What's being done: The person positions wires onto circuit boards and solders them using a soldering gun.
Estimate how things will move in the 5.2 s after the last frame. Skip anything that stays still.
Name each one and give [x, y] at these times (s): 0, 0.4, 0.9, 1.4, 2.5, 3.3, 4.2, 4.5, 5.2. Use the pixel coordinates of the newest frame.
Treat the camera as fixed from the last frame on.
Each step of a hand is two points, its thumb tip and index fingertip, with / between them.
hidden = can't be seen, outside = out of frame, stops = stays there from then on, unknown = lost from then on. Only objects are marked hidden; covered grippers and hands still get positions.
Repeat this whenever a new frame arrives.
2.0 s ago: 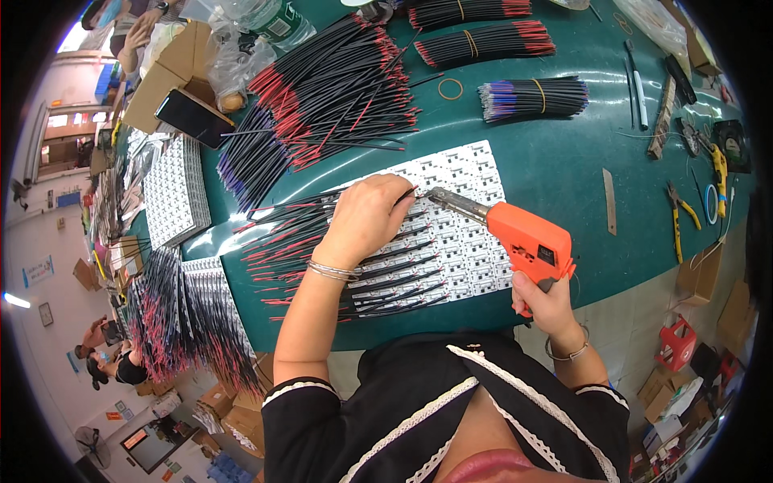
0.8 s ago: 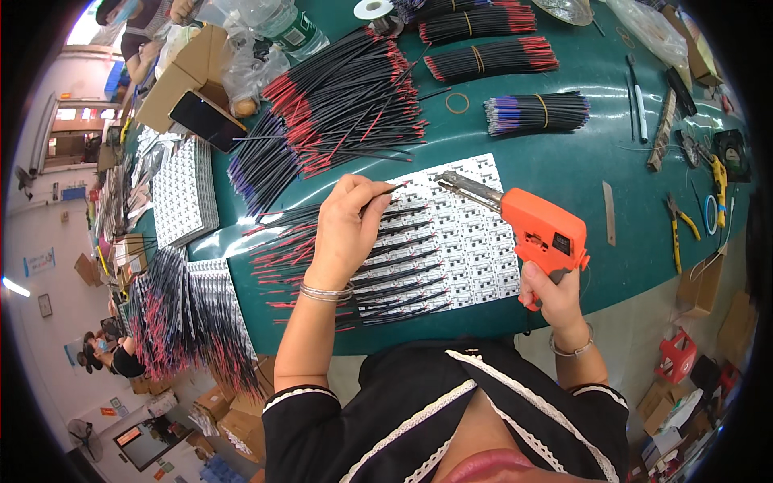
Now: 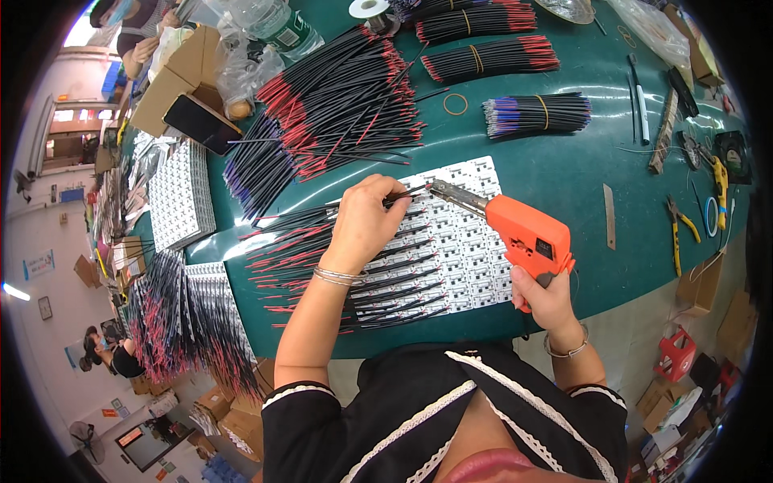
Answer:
orange soldering gun: [527, 231] [522, 231] [530, 232] [523, 235] [531, 236] [528, 237] [554, 207] [539, 204] [523, 213]
few black wires with red tips: [396, 196] [397, 196] [399, 195] [400, 195] [397, 199] [396, 199] [399, 198] [398, 186] [407, 182]
right hand: [514, 267]/[512, 256] [509, 266]/[508, 262] [518, 267]/[516, 262] [512, 269]/[513, 270] [519, 271]/[517, 265] [516, 271]/[515, 270] [538, 248]/[528, 227] [526, 242]/[518, 225] [513, 249]/[513, 246]

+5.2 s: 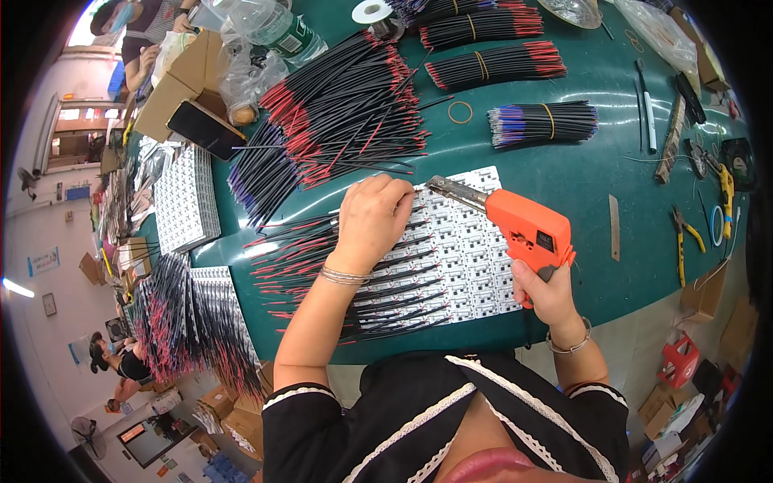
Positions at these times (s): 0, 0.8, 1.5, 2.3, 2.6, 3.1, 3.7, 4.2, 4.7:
orange soldering gun: [527, 225] [531, 224] [530, 226] [577, 212] [578, 210] [580, 210] [612, 270] [579, 334] [566, 355]
bunch of black wires with red tips: hidden hidden hidden hidden [345, 51] [300, 25] [427, 270] [437, 290] [443, 302]
left hand: [408, 196]/[407, 193] [408, 197]/[408, 192] [410, 196]/[410, 194] [377, 88]/[374, 85] [342, 66]/[335, 46] [307, 39]/[298, 30] [432, 288]/[422, 277] [448, 300]/[437, 290] [453, 310]/[444, 301]
right hand: [515, 260]/[515, 257] [519, 260]/[517, 255] [520, 263]/[519, 260] [565, 246]/[549, 226] [566, 245]/[550, 227] [568, 243]/[551, 223] [589, 299]/[575, 269] [558, 364]/[556, 336] [545, 384]/[544, 363]

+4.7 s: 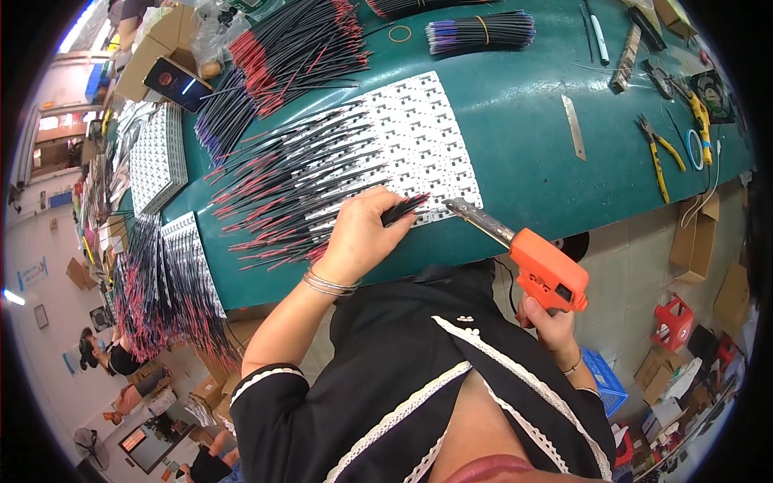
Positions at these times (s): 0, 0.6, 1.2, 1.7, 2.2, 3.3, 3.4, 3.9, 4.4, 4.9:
orange soldering gun: [546, 266] [532, 266] [541, 263] [536, 265] [535, 265] [543, 253] [541, 252] [531, 253] [526, 252] [536, 250]
bunch of black wires with red tips: [397, 211] [404, 213] [409, 210] [412, 208] [413, 208] [394, 192] [392, 196] [400, 199] [405, 198] [406, 197]
left hand: [409, 219]/[399, 210] [411, 218]/[405, 211] [412, 218]/[404, 210] [416, 218]/[402, 209] [415, 218]/[407, 208] [405, 197]/[397, 186] [402, 202]/[395, 190] [407, 205]/[397, 199] stops
right hand: [527, 300]/[523, 280] [514, 299]/[515, 291] [521, 300]/[520, 282] [516, 300]/[516, 282] [517, 300]/[515, 284] [525, 289]/[518, 260] [522, 289]/[518, 272] [513, 289]/[512, 268] [509, 287]/[510, 265] [517, 287]/[515, 269]

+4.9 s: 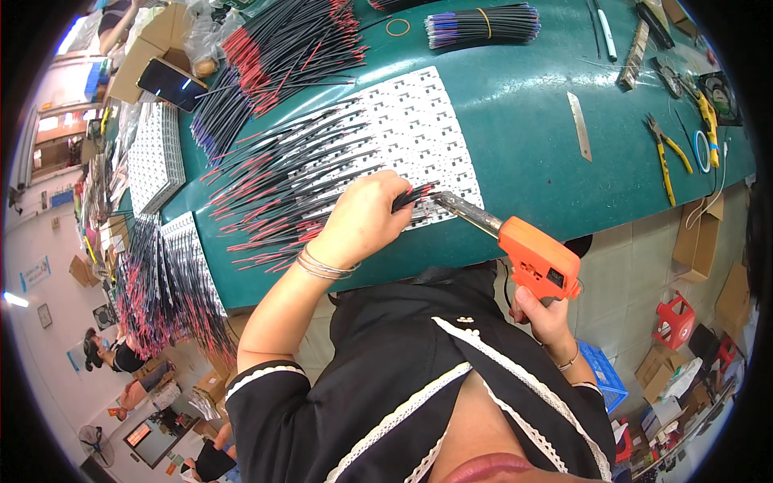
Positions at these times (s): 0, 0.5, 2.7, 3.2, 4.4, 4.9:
orange soldering gun: [537, 254] [538, 254] [524, 239] [531, 240] [535, 225] [532, 221]
bunch of black wires with red tips: [405, 198] [409, 202] [397, 186] [396, 186] [383, 174] [370, 165]
left hand: [409, 202]/[397, 196] [410, 207]/[403, 202] [405, 192]/[389, 195] [405, 192]/[388, 192] [395, 179]/[387, 165] [387, 170]/[378, 162]
right hand: [517, 291]/[516, 272] [520, 290]/[517, 270] [508, 278]/[508, 250] [513, 279]/[512, 253] [520, 260]/[515, 248] [517, 256]/[513, 244]

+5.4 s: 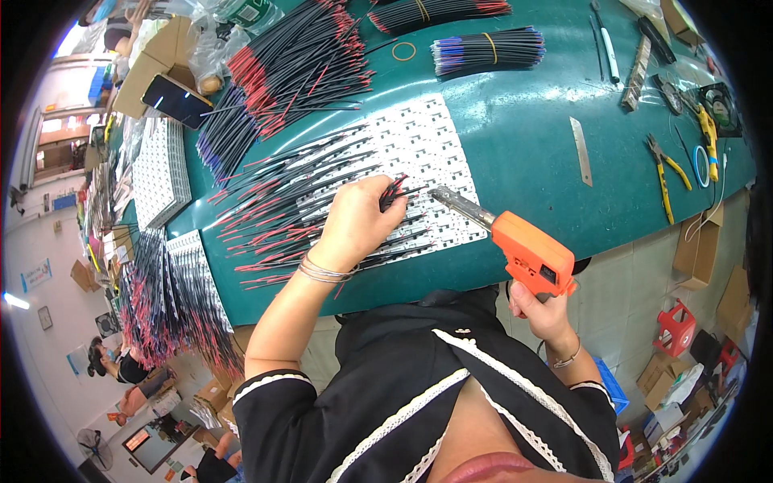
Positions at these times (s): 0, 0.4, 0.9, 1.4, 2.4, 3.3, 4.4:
orange soldering gun: [530, 249] [523, 249] [526, 249] [528, 250] [542, 233] [520, 232] [524, 233]
left hand: [401, 200]/[390, 195] [405, 202]/[392, 200] [406, 203]/[396, 196] [408, 201]/[394, 200] [393, 186]/[388, 174] [400, 190]/[391, 190] [400, 188]/[398, 182]
right hand: [513, 287]/[512, 265] [507, 286]/[507, 259] [509, 287]/[508, 262] [514, 283]/[513, 279] [524, 268]/[518, 248] [504, 270]/[502, 254] [511, 265]/[509, 262]

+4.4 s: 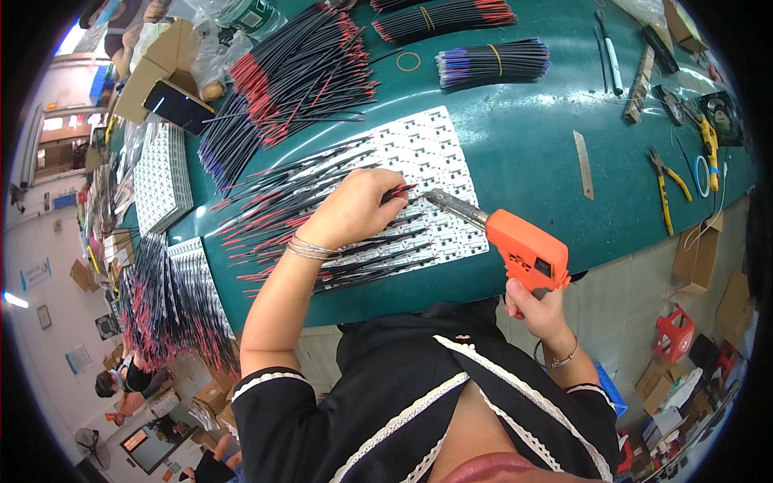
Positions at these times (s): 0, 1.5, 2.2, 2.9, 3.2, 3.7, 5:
orange soldering gun: [525, 246] [578, 231] [590, 214] [547, 229] [532, 233] [521, 228] [547, 222]
bunch of black wires with red tips: [393, 193] hidden [168, 266] [383, 182] [392, 179] [395, 178] [401, 178]
left hand: [404, 201]/[401, 194] [319, 165]/[318, 136] [168, 255]/[171, 252] [393, 190]/[385, 182] [399, 188]/[393, 181] stops
right hand: [512, 278]/[510, 275] [556, 264]/[549, 237] [567, 245]/[560, 216] [526, 266]/[525, 247] [515, 268]/[510, 251] [507, 263]/[506, 258] [527, 257]/[522, 245]

